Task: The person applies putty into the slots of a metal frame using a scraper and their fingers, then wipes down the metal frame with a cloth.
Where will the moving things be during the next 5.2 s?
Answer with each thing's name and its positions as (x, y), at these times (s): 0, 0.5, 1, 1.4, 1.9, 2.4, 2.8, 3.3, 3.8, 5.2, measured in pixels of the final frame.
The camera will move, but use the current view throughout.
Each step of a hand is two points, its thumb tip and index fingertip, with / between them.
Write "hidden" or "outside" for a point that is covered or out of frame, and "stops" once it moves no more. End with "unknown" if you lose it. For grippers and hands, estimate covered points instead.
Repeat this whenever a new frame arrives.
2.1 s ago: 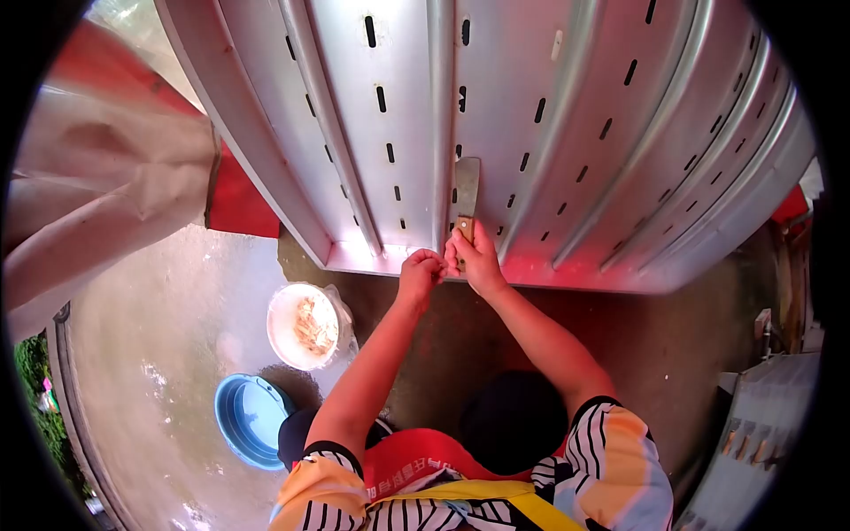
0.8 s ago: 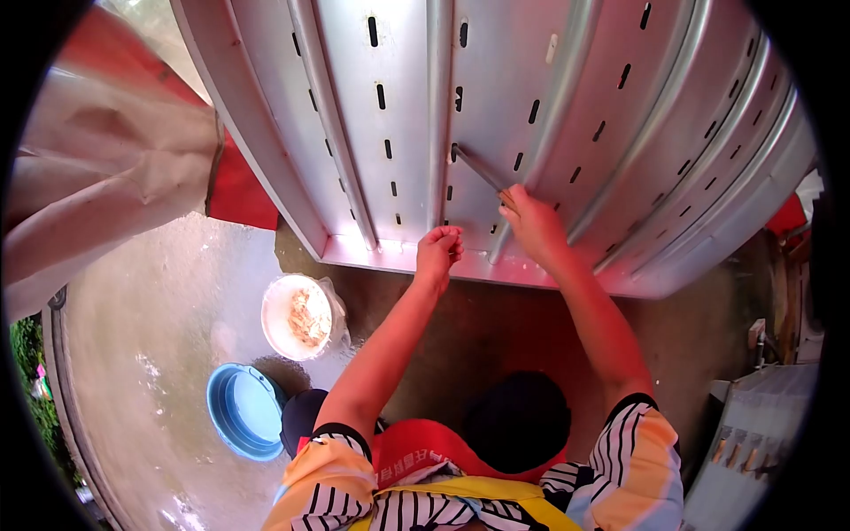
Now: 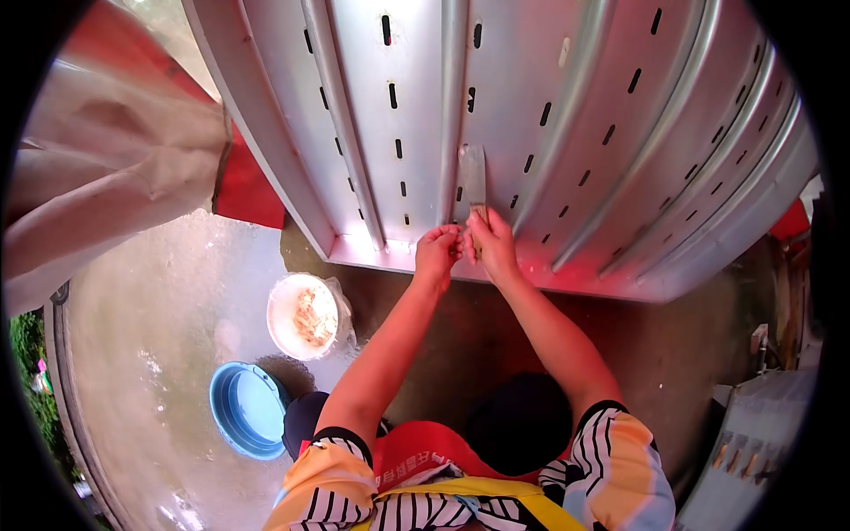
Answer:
metal scraper with wooden handle: (477, 198) (482, 237) (485, 163) (498, 172) (488, 153) (500, 108) (505, 0) (494, 89) (488, 108) (504, 12)
left hand: (454, 229)/(461, 228) (445, 194)/(454, 193) (434, 192)/(442, 183) (431, 192)/(439, 186) (440, 198)/(449, 196) (439, 187)/(452, 190) (434, 192)/(448, 195) (437, 188)/(449, 191) (436, 191)/(449, 194) (435, 184)/(449, 185)
right hand: (473, 214)/(469, 222) (488, 259)/(489, 261) (476, 180)/(473, 187) (490, 191)/(489, 196) (483, 170)/(479, 179) (494, 125)/(488, 136) (502, 14)/(491, 28) (487, 101)/(479, 114) (482, 121)/(477, 134) (502, 22)/(494, 42)

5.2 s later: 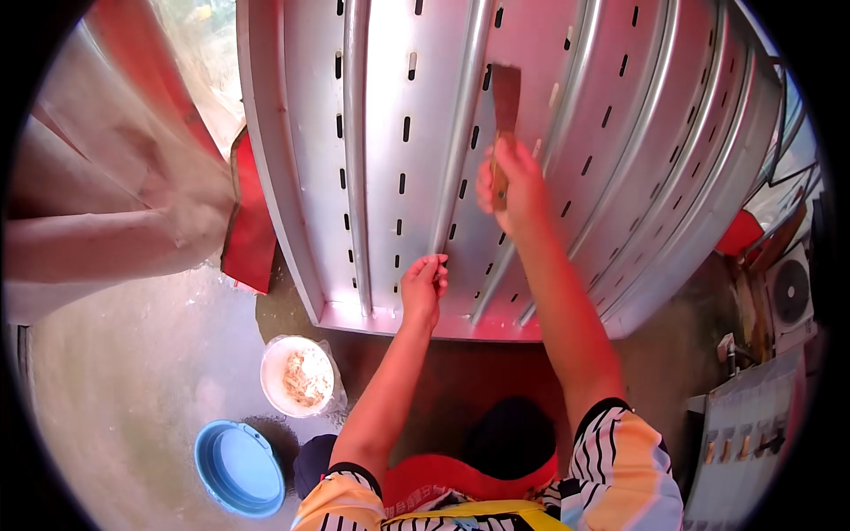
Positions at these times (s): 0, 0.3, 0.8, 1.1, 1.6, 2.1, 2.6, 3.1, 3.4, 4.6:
metal scraper with wooden handle: (505, 131) (477, 245) (451, 291) (426, 280) (438, 282) (537, 221) (523, 216) (526, 211) (526, 225) (531, 217)
left hand: (433, 256)/(444, 258) (419, 237)/(432, 236) (434, 233)/(446, 249) (390, 224)/(410, 241) (402, 228)/(419, 243) (420, 235)/(437, 259) (422, 238)/(437, 258) (421, 237)/(436, 258) (460, 235)/(462, 246) (487, 192)/(488, 194)
right hand: (503, 140)/(495, 153) (474, 263)/(473, 269) (449, 311)/(447, 314) (476, 511)/(428, 504) (515, 375)/(504, 322) (528, 244)/(520, 254) (527, 228)/(511, 239) (533, 220)/(517, 233) (528, 238)/(521, 249) (533, 232)/(525, 245)

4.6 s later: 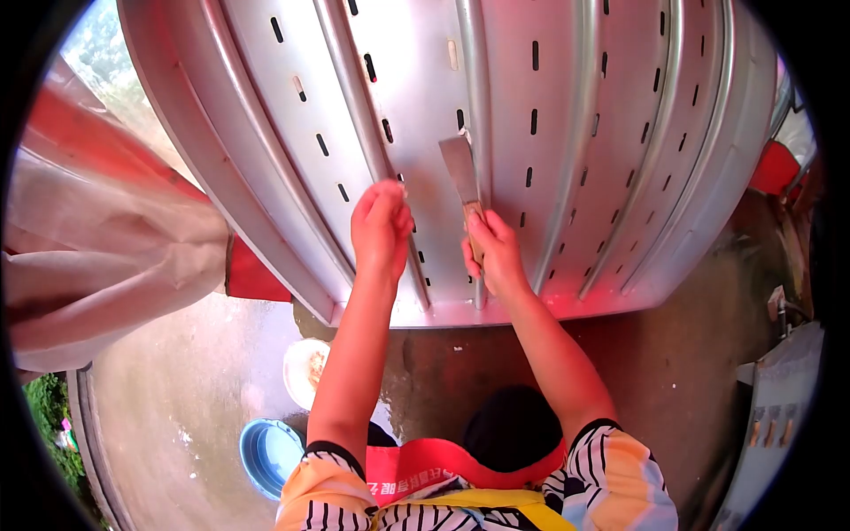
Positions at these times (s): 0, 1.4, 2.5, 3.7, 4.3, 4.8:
metal scraper with wooden handle: (470, 199) (456, 138) (487, 207) (433, 37) (441, 12) (391, 56)
left hand: (396, 189)/(398, 191) (363, 200)/(376, 204) (426, 37)/(424, 37) unknown
right hand: (474, 216)/(470, 231) (465, 153)/(458, 174) (490, 232)/(492, 243) (448, 45)/(440, 67) (449, 24)/(446, 46) (394, 70)/(397, 85)

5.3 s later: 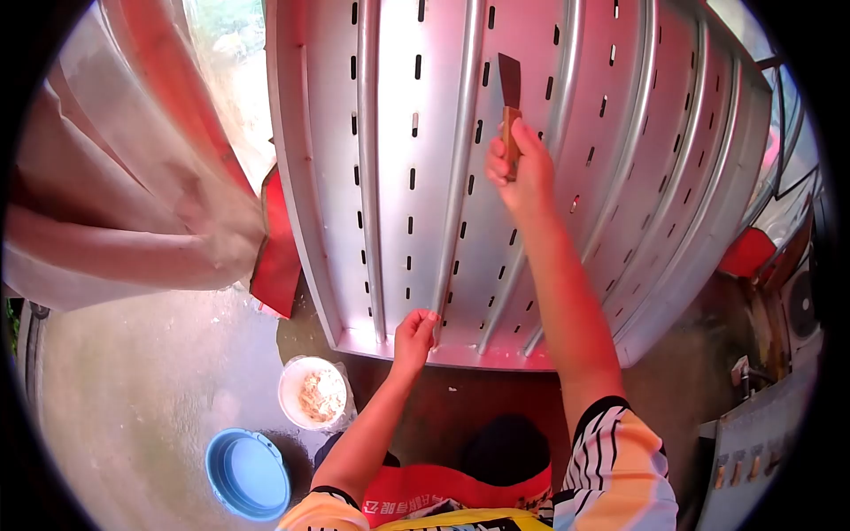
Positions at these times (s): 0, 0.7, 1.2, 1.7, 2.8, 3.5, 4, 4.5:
metal scraper with wooden handle: (511, 110) (487, 192) (486, 190) (549, 89) (551, 67) (554, 69) (548, 141) (595, 293)
left hand: (432, 310)/(437, 319) (419, 312)/(422, 320) (423, 313)/(426, 321) (424, 315)/(426, 324) (430, 319)/(432, 327) (433, 319)/(435, 326) (422, 295)/(424, 299) (558, 30)/(551, 16)
right hand: (517, 120)/(505, 131) (485, 206)/(477, 208) (487, 201)/(478, 208) (557, 97)/(540, 106) (555, 73)/(547, 82) (553, 75)/(546, 84) (553, 153)/(543, 164) (601, 312)/(593, 308)

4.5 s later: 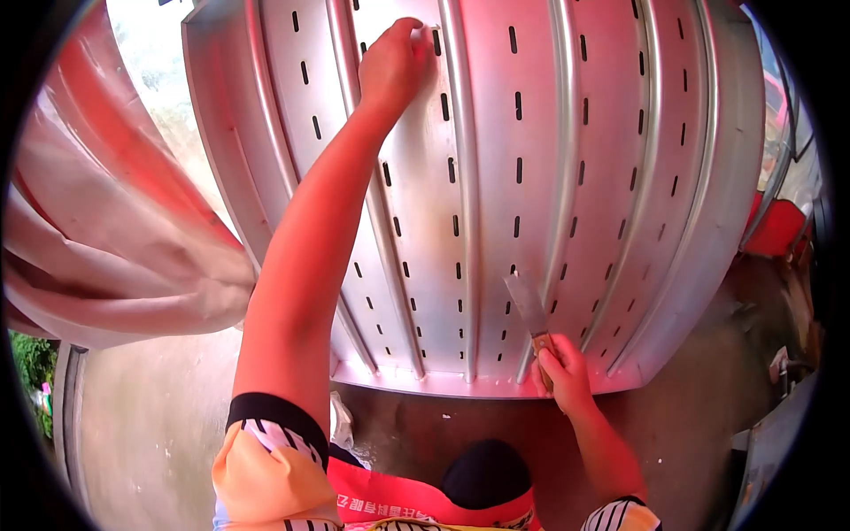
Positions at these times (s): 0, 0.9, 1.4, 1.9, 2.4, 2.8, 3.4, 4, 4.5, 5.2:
metal scraper with wooden handle: (537, 329) (524, 335) (422, 365) (370, 303) (325, 237) (326, 229) (325, 367) (279, 240) (281, 240) (263, 235)
left hand: (425, 39)/(416, 27) (420, 208)/(424, 211) (390, 325)/(396, 330) (301, 337)/(310, 347) (301, 343)/(305, 340) (307, 341)/(314, 343) (301, 334)/(305, 333) (302, 347)/(304, 339) (289, 346)/(294, 347) (295, 345)/(300, 343)
right hand: (543, 352)/(536, 346) (529, 356)/(524, 355) (429, 381)/(427, 381) (374, 316)/(374, 320) (329, 245)/(329, 254) (326, 233)/(330, 242) (331, 382)/(338, 375) (283, 245)/(284, 255) (280, 246)/(284, 255) (262, 245)/(268, 255)

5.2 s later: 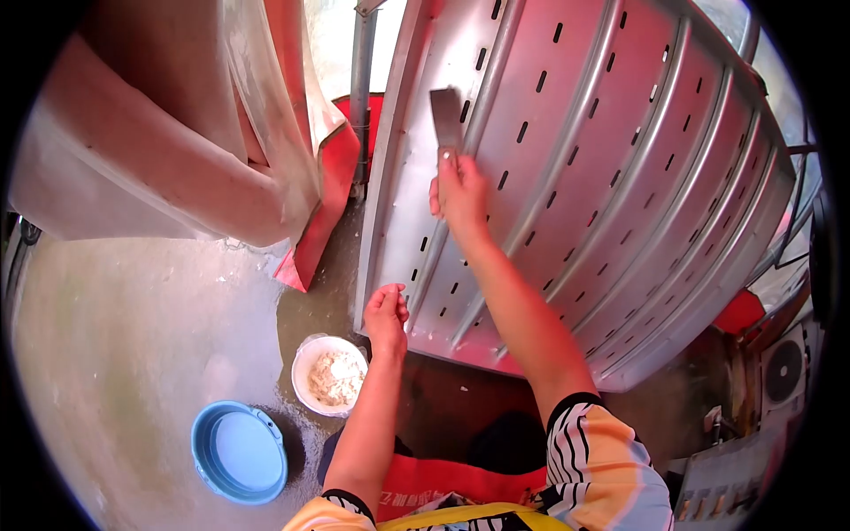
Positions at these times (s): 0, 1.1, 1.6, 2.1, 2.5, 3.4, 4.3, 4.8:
metal scraper with wooden handle: (449, 147) (499, 270) (502, 296) (534, 324) (519, 334) (627, 346) (658, 321) (592, 394)
left hand: (393, 286)/(399, 286) (393, 284)/(397, 279) (401, 289)/(399, 279) (436, 297)/(437, 289) (440, 296)/(441, 289) (481, 317)/(482, 319) (571, 351)/(572, 352) (577, 375)/(574, 380)
right hand: (444, 157)/(440, 172) (505, 289)/(509, 281) (517, 304)/(515, 298) (546, 333)/(545, 328) (537, 343)/(536, 336) (626, 361)/(623, 352) (660, 332)/(651, 332) (604, 402)/(599, 396)

